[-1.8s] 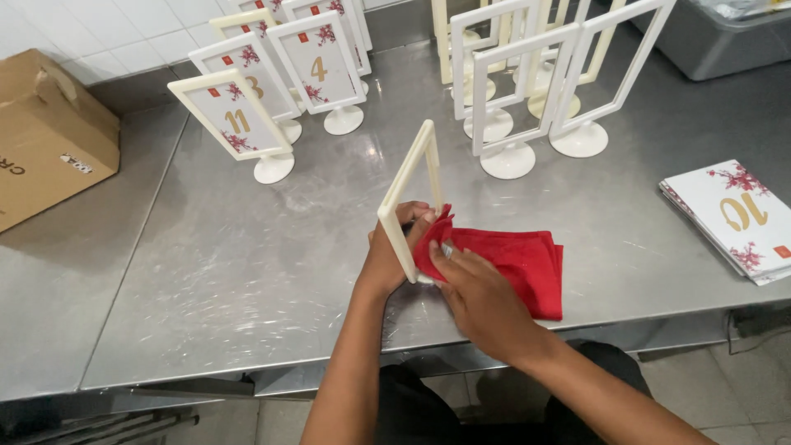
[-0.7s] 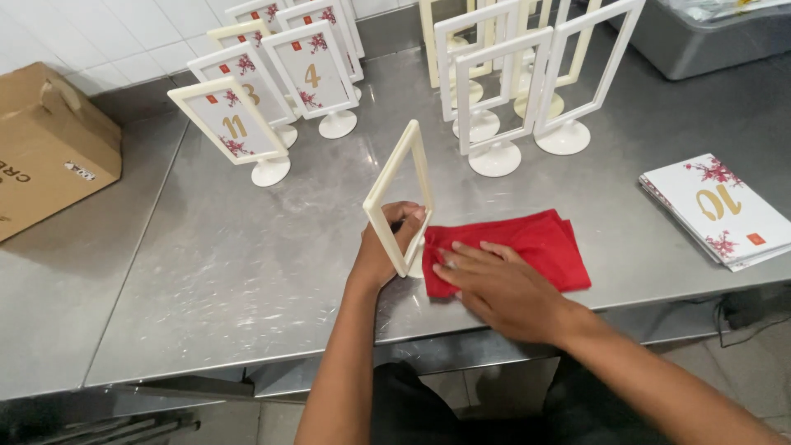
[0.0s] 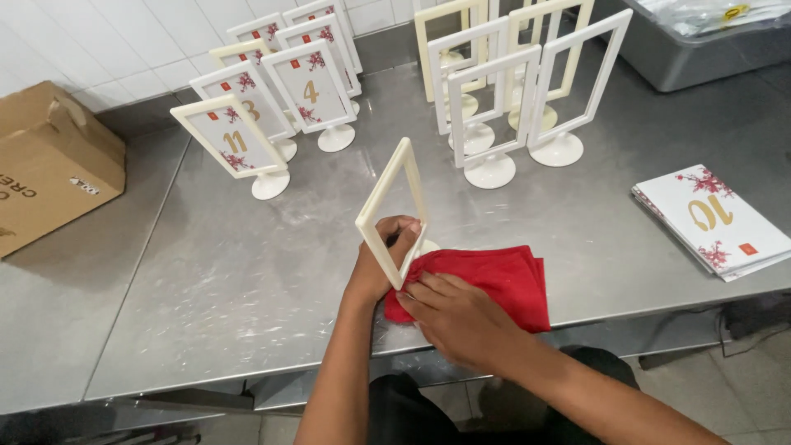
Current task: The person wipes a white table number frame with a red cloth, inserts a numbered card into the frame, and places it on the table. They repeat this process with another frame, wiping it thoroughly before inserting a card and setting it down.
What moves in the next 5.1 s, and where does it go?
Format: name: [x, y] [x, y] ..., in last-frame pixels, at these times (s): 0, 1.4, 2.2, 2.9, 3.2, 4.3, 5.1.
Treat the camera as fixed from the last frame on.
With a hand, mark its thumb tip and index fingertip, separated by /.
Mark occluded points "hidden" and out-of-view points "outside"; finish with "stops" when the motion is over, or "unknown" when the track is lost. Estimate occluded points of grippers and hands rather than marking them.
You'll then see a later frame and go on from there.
cream table number frame: [394, 216] [396, 210] [386, 206] stops
red cloth: [472, 287] [507, 278] [494, 250] [472, 231] [488, 249] [472, 229] [489, 253]
left hand: [417, 224]/[418, 228] [419, 221]/[420, 222] [412, 247]/[398, 232] [403, 249]/[401, 233] [401, 249]/[399, 234] [404, 251]/[401, 234] [402, 229]/[359, 228]
right hand: [418, 318]/[398, 295] [464, 306]/[453, 287] [440, 265]/[427, 252] [423, 253]/[415, 247] [439, 274]/[423, 263] [425, 255]/[417, 246] [436, 280]/[421, 261]

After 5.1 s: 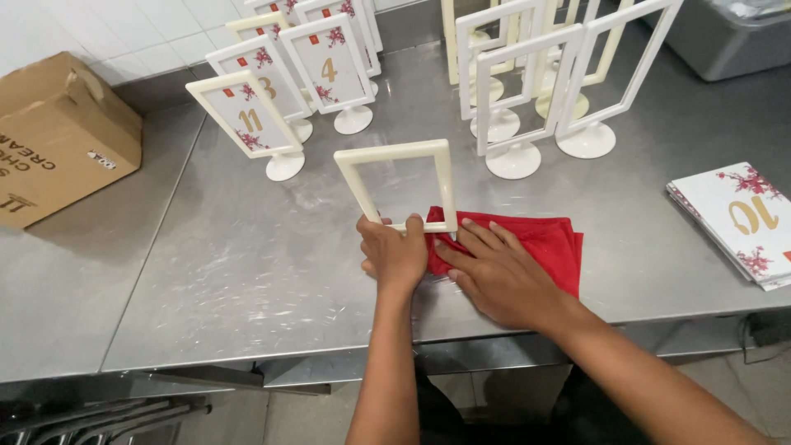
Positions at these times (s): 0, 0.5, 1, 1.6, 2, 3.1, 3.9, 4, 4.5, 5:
red cloth: [508, 248] [497, 216] [498, 237] [498, 231] [480, 205] [475, 220] [473, 235] [472, 226] [477, 218] [480, 228]
left hand: [418, 219]/[374, 216] [414, 212]/[366, 182] [418, 205]/[413, 222] [421, 210]/[417, 200] [424, 206]/[421, 187] [430, 254]/[414, 219] [406, 245]/[418, 233] [410, 242]/[420, 231] [417, 237]/[422, 228] [417, 236]/[422, 228]
right hand: [451, 273]/[436, 254] [446, 242]/[433, 233] [450, 264]/[430, 244] [448, 256]/[433, 242] [429, 230]/[421, 221] [434, 213]/[426, 197] [430, 242]/[412, 227] [431, 229]/[413, 213] [431, 219]/[419, 203] [428, 232]/[423, 216]

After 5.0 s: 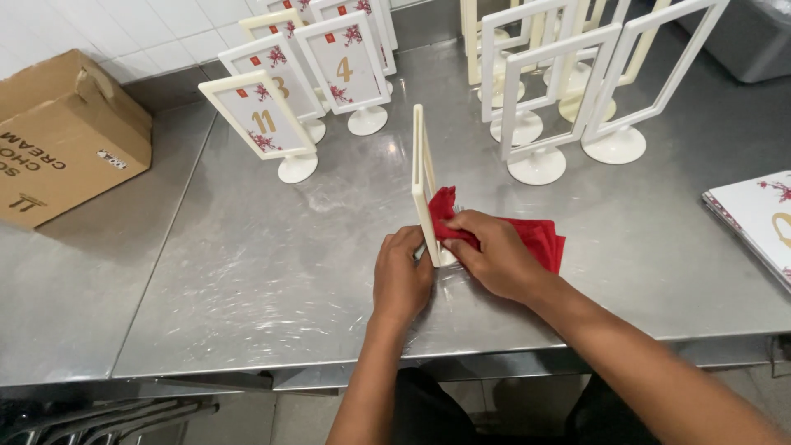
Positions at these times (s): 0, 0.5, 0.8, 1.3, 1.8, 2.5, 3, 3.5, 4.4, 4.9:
cream table number frame: [424, 187] [428, 185] [428, 185] [434, 177] [436, 178] [439, 172] [439, 182] [437, 185] [437, 186] [430, 187]
red cloth: [501, 237] [512, 253] [498, 218] [500, 256] [507, 254] [503, 246] [499, 227] [493, 221] [505, 273] [465, 254]
left hand: [434, 245]/[439, 236] [433, 245]/[436, 223] [459, 249]/[421, 202] [450, 261]/[435, 214] [442, 262]/[433, 205] [442, 254]/[437, 207] [442, 253]/[441, 218] [442, 253]/[442, 242] [440, 253]/[434, 214] [437, 266]/[437, 222]
right hand: [446, 241]/[440, 224] [466, 255]/[450, 248] [496, 228]/[492, 221] [454, 276]/[436, 269] [464, 274]/[443, 275] [473, 262]/[450, 264] [493, 225]/[478, 209] [461, 229]/[436, 214] [461, 270]/[456, 266] [437, 207]/[447, 209]

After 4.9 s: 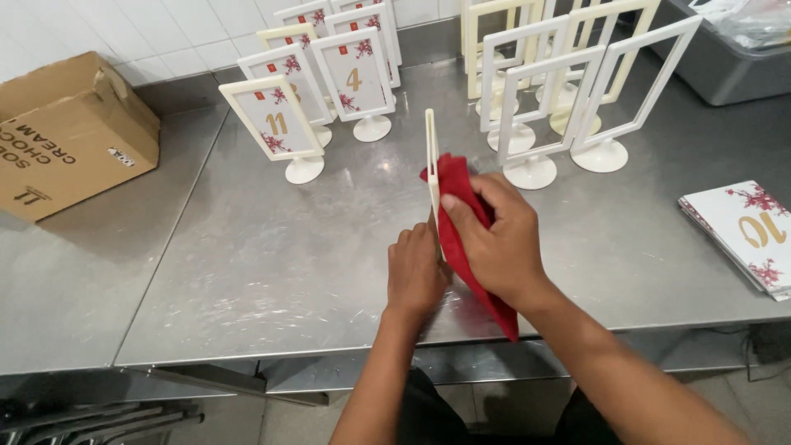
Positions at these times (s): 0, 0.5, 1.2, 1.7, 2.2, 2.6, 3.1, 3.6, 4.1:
cream table number frame: [434, 188] [443, 194] [448, 205] [450, 201] [447, 200] [443, 201] [444, 197] [442, 199] [437, 205]
red cloth: [470, 241] [453, 204] [467, 155] [479, 246] [481, 233] [480, 217] [481, 247] [530, 238] [500, 209]
left hand: [438, 262]/[439, 220] [453, 252]/[451, 247] [453, 255]/[462, 227] [457, 256]/[457, 228] [458, 255]/[456, 237] [455, 255]/[456, 228] [453, 268]/[451, 266] [436, 262]/[451, 237] [430, 257]/[447, 240]
right hand: [445, 197]/[454, 201] [449, 226]/[437, 206] [468, 162]/[437, 140] [481, 211]/[480, 198] [474, 241]/[459, 212] [478, 207]/[471, 175] [479, 252]/[458, 222] [540, 216]/[533, 193] [507, 196]/[490, 173]

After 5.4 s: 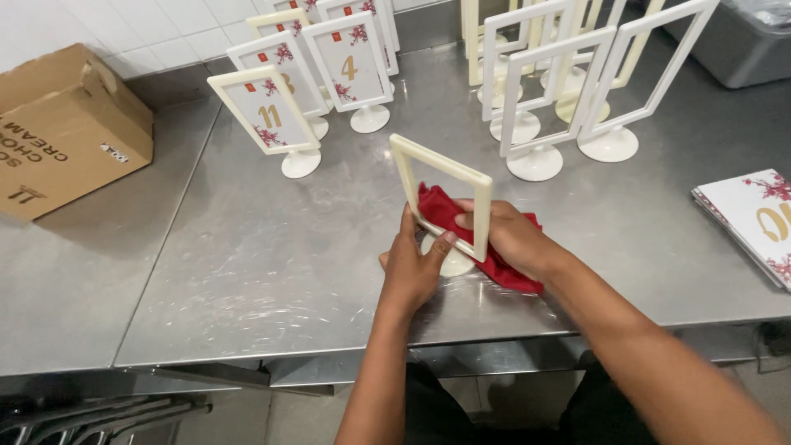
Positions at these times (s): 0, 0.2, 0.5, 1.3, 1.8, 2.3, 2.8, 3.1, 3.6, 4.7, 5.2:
cream table number frame: [442, 201] [442, 203] [444, 201] [442, 203] [438, 203] [437, 202] [440, 199] [444, 198] [445, 187] [430, 225] [451, 234]
red cloth: [476, 237] [462, 223] [489, 236] [440, 199] [455, 179] [494, 266] [498, 263] [513, 244] [500, 252] [533, 252] [543, 232]
left hand: [460, 231]/[411, 199] [457, 231]/[404, 197] [455, 233]/[402, 200] [458, 231]/[408, 196] [456, 230]/[411, 204] [455, 231]/[417, 208] [458, 230]/[421, 217] [463, 231]/[426, 232] [465, 237]/[441, 237] [465, 236]/[476, 217] [470, 243]/[487, 223]
right hand: [455, 220]/[436, 215] [437, 214]/[427, 204] [467, 217]/[451, 219] [439, 181]/[422, 169] [480, 168]/[453, 147] [502, 263]/[486, 262] [506, 255]/[493, 238] [505, 245]/[498, 230] [494, 244]/[485, 229] [489, 286]/[489, 245] [523, 253]/[541, 205]

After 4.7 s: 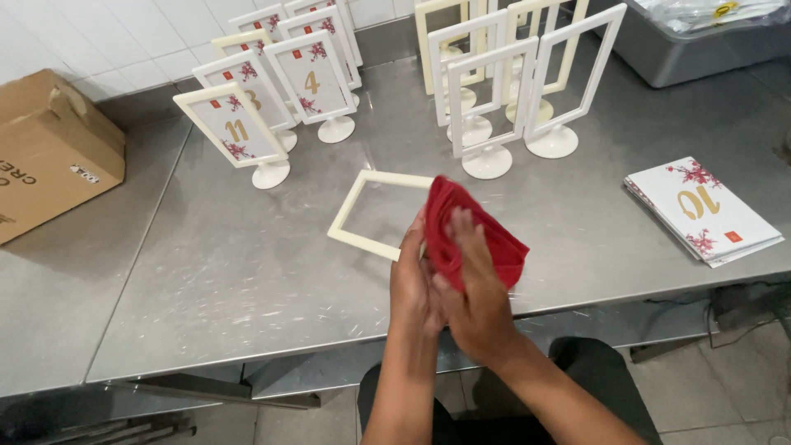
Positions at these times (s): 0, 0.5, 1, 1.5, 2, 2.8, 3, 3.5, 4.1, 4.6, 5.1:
cream table number frame: [389, 219] [408, 226] [401, 228] [397, 215] [398, 182] [411, 202] [411, 200] [411, 200] [392, 177] stops
red cloth: [476, 235] [486, 217] [495, 216] [485, 222] [562, 195] [542, 220] [542, 220] [542, 220] [542, 220] [542, 220] [561, 195]
clear plastic sheet: hidden hidden hidden hidden hidden [714, 201] [734, 188] [756, 154] [454, 252] [454, 269] [466, 266]
number 10 card: [703, 208] [703, 208] [703, 208] [703, 208] [703, 208] [711, 199] stops
left hand: [422, 228]/[434, 210] [426, 233]/[442, 215] [430, 235]/[440, 216] [431, 244]/[439, 221] [425, 233]/[426, 214] [427, 243]/[435, 231] [427, 243]/[435, 230] [424, 243]/[430, 232] [437, 267]/[410, 231] [417, 246]/[453, 206] [411, 216]/[462, 200]
right hand: [439, 269]/[438, 231] [469, 238]/[483, 193] [480, 241]/[482, 206] [500, 200]/[484, 194] [513, 214]/[505, 183] [722, 200]/[777, 196] [753, 184]/[771, 207] outside/[789, 173] [494, 253]/[492, 254] [511, 258]/[513, 227] [558, 198]/[549, 191]

